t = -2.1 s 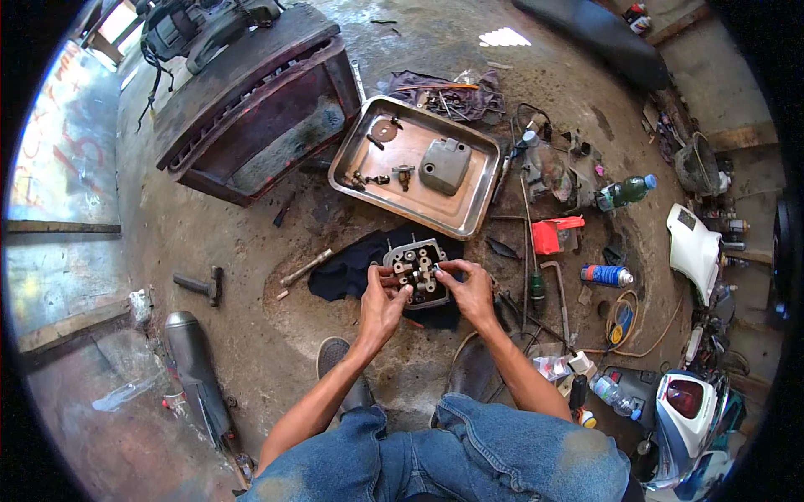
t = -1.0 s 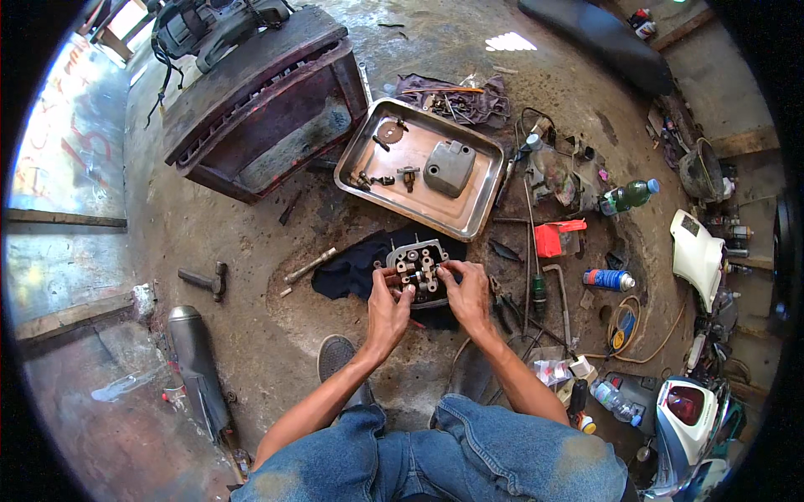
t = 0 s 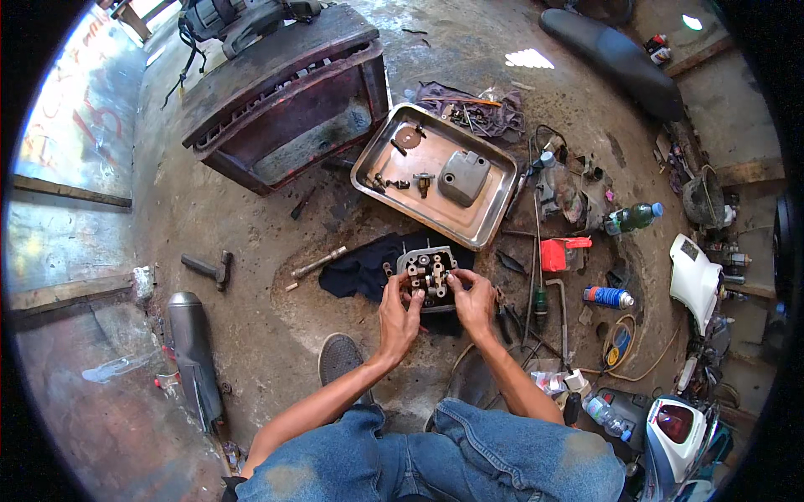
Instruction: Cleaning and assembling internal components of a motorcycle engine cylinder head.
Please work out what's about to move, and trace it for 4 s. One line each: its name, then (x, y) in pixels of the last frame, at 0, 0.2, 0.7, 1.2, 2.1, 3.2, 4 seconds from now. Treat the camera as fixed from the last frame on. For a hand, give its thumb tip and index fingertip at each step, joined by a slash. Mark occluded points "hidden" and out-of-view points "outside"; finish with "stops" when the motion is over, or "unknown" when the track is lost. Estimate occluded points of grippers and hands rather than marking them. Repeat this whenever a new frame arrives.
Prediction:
left hand: (419, 293)/(408, 276) (417, 292)/(403, 277) (420, 292)/(407, 276) (422, 293)/(405, 286) (448, 318)/(438, 290) (417, 283)/(404, 258) (413, 290)/(407, 263)
right hand: (450, 274)/(454, 272) (447, 278)/(452, 275) (448, 277)/(452, 274) (452, 276)/(456, 272) (459, 293)/(452, 277) (453, 282)/(454, 277) (444, 285)/(449, 285)

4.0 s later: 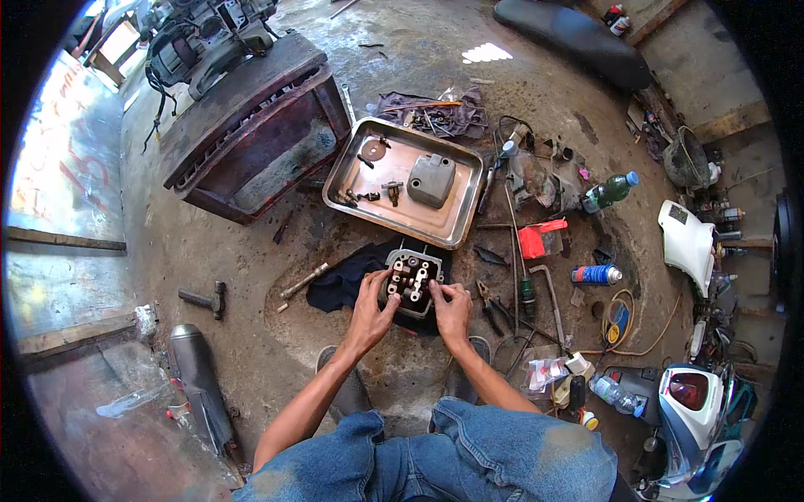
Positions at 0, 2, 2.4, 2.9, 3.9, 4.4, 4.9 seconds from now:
left hand: (397, 297)/(389, 271) (397, 297)/(390, 277) (397, 297)/(390, 277) (397, 296)/(389, 276) (401, 300)/(392, 277) (430, 310)/(393, 272) (434, 314)/(396, 273)
right hand: (428, 288)/(434, 287) (431, 291)/(436, 288) (430, 287)/(435, 288) (432, 291)/(435, 292) (457, 287)/(457, 276) (434, 128)/(435, 121) (425, 120)/(429, 113)

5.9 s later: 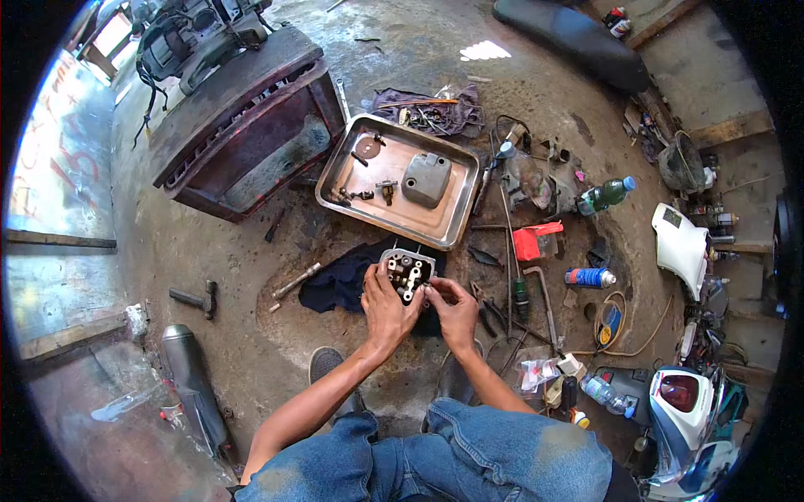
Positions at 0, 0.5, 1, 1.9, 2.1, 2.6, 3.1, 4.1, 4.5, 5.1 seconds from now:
right hand: (431, 289)/(433, 282) (419, 292)/(423, 286) (420, 290)/(422, 287) (420, 287)/(423, 287) (421, 291)/(423, 288) (420, 291)/(424, 287) (419, 290)/(424, 284) (421, 292)/(425, 285) (420, 291)/(425, 284) (519, 330)/(528, 332)

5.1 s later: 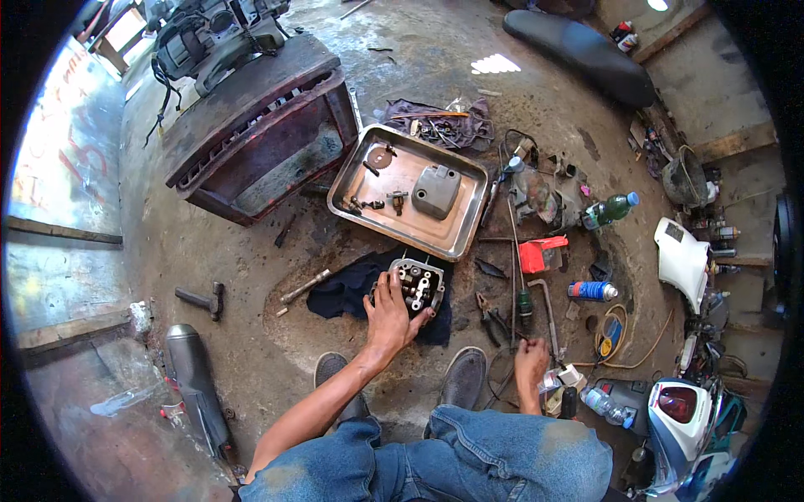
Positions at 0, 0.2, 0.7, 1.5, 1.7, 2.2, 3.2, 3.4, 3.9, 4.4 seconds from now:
T-handle socket wrench: (514, 373) (511, 370) (517, 367) (545, 374) (576, 379) (499, 320) (487, 310) stops
right hand: (520, 340)/(529, 342) (522, 347)/(531, 351) (532, 348)/(537, 352) (570, 351)/(561, 361) (608, 366)/(591, 367) (567, 331)/(551, 323) (546, 317)/(535, 310) (537, 322)/(532, 312) (534, 321)/(525, 315) (532, 321)/(525, 315)

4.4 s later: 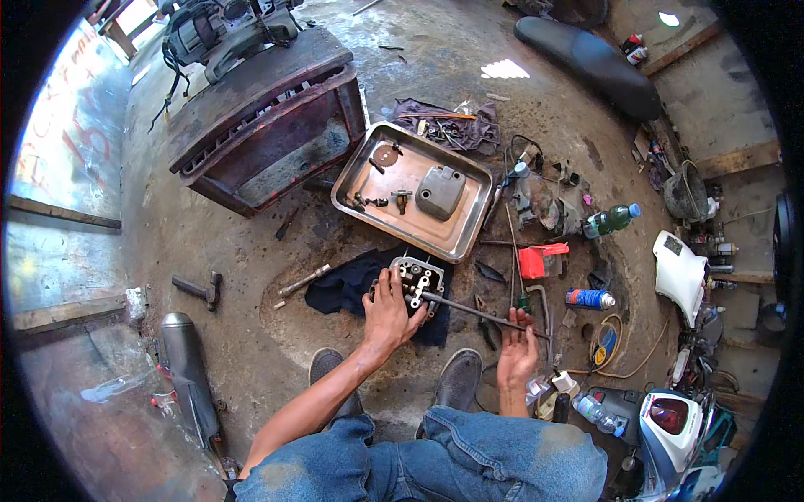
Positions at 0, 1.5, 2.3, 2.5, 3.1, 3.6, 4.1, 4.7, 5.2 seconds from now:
left hand: (423, 307)/(393, 267) (425, 307)/(394, 267) (424, 307)/(393, 268) (427, 307)/(395, 267) (423, 307)/(392, 265) (422, 306)/(391, 266) (427, 304)/(394, 262) (429, 305)/(415, 261) (433, 311)/(415, 269)
right hand: (533, 326)/(526, 320) (555, 326)/(538, 307) (532, 319)/(534, 313) (531, 317)/(538, 314) (545, 332)/(543, 328) (540, 335)/(542, 326) (534, 351)/(540, 333) (532, 331)/(530, 337) (533, 335)/(535, 348)

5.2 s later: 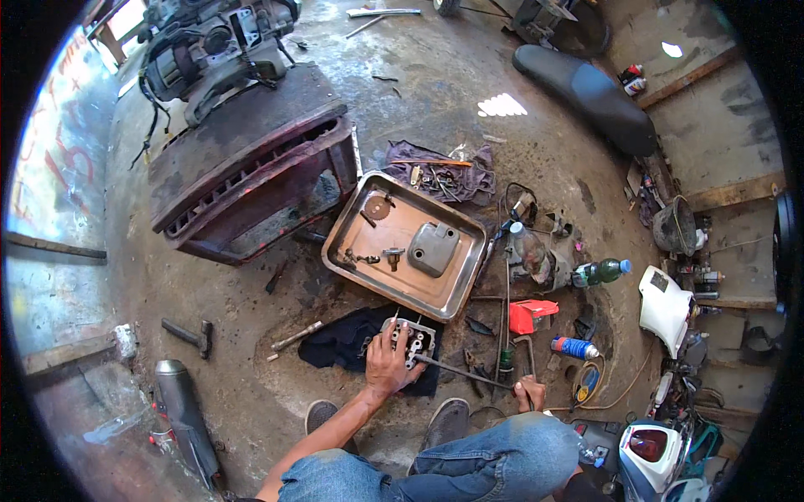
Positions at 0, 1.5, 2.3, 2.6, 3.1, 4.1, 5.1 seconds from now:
T-handle socket wrench: (472, 375) (474, 383) (502, 351) (489, 347) (481, 368) stops
left hand: (420, 363)/(404, 325) (423, 363)/(405, 328) (420, 355)/(399, 316) (402, 356)/(392, 320) (409, 363)/(390, 319) (404, 366)/(389, 319) unknown
right hand: (517, 384)/(518, 394) (523, 386)/(522, 400) (534, 373)/(520, 383) (507, 372)/(503, 375) (428, 376)/(431, 354) (419, 360)/(425, 344) (417, 361)/(425, 346)

